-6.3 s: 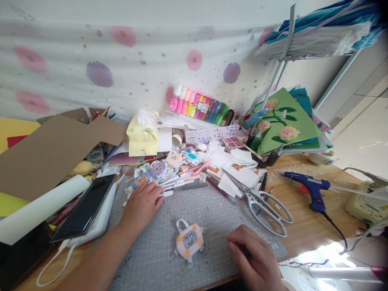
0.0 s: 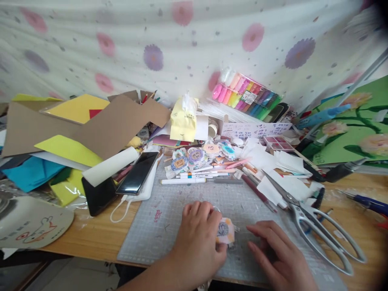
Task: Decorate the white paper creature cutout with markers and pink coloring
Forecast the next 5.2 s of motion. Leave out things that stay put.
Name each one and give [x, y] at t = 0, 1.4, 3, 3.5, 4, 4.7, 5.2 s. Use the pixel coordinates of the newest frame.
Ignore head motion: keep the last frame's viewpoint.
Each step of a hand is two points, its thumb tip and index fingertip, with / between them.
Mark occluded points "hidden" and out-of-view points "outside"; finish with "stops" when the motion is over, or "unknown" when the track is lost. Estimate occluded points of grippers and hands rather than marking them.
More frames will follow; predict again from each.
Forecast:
white paper creature cutout with loop: [223, 230] [209, 221] [217, 226] [214, 231] [212, 228] [215, 220] [217, 220]
left hand: [218, 240]/[221, 223] [201, 230]/[210, 214] unknown
right hand: [252, 242]/[248, 232] [221, 216]/[219, 204] [226, 225]/[225, 207] [222, 226]/[221, 211] [222, 222]/[222, 210] [226, 219]/[227, 207] [227, 218]/[227, 206]

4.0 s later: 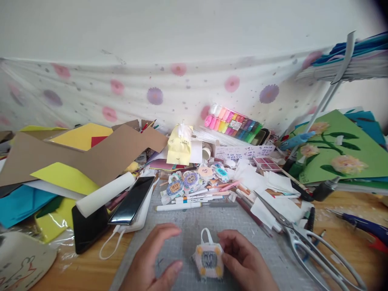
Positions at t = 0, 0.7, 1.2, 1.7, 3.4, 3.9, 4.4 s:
white paper creature cutout with loop: [209, 259] [212, 250] [213, 250] [219, 244] [213, 245] [213, 247] [212, 255]
right hand: [219, 253]/[219, 239] [222, 249]/[223, 234] [224, 247]/[224, 233] [229, 240]/[229, 229] [225, 243]/[225, 231] unknown

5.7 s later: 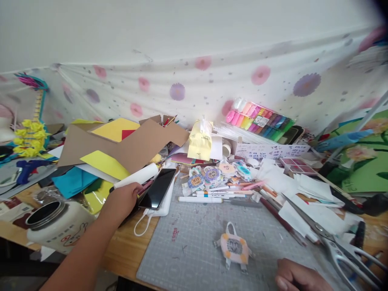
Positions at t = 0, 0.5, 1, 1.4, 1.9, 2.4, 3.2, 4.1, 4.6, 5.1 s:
pink lip gloss tube: [143, 189] [148, 184] [155, 175] [223, 236] outside [238, 287] [232, 275] [218, 233] [224, 231] [227, 233]
pink lip gloss cap with applicator wand: [150, 183] [156, 185] [165, 189] [253, 243] [257, 290] [262, 285] [283, 277] [282, 254] [286, 261] [276, 245]
left hand: [136, 189]/[142, 192] [152, 182]/[149, 180] [160, 181]/[155, 165] [231, 241]/[221, 233] outside [238, 283]/outside [230, 271]/[235, 284] [227, 243]/[222, 237] [224, 251]/[229, 227] [226, 252]/[232, 230]

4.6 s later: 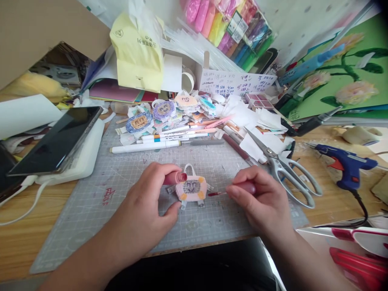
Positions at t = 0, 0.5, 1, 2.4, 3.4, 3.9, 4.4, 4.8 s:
pink lip gloss cap with applicator wand: [240, 189] [232, 177] [225, 184] [215, 195] [208, 198] [207, 198] [209, 198] [220, 182]
left hand: [174, 198]/[181, 172] [177, 198]/[184, 175] [178, 195]/[184, 177] [176, 197]/[184, 181] stops
right hand: [227, 188]/[236, 189] [219, 175]/[223, 180] [211, 183]/[217, 189] [201, 198]/[207, 199] [195, 198]/[199, 199] [196, 197]/[198, 201] [196, 196]/[198, 199] [226, 179]/[218, 171]

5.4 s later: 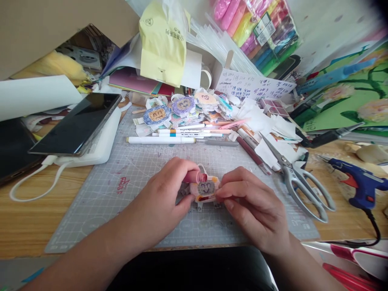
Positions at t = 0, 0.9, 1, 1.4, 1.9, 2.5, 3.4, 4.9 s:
pink lip gloss tube: [194, 176] [188, 175] [187, 174] [188, 175] [187, 179] [183, 176] [187, 181] [186, 181]
pink lip gloss cap with applicator wand: [228, 195] [264, 171] [262, 172] [251, 180] [227, 183] [250, 165] [241, 170] [241, 170]
left hand: [188, 192]/[199, 180] [188, 190]/[195, 176] [190, 190]/[194, 175] [193, 180]/[195, 178] [196, 183]/[196, 182] [186, 190]/[190, 180] [191, 190]/[192, 187] [190, 189]/[192, 186]
right hand: [231, 199]/[216, 200] [270, 164]/[258, 167] [268, 164]/[257, 169] [237, 179]/[240, 180] [211, 185]/[212, 185] [241, 158]/[242, 167] [229, 165]/[232, 173] [233, 168]/[232, 171]

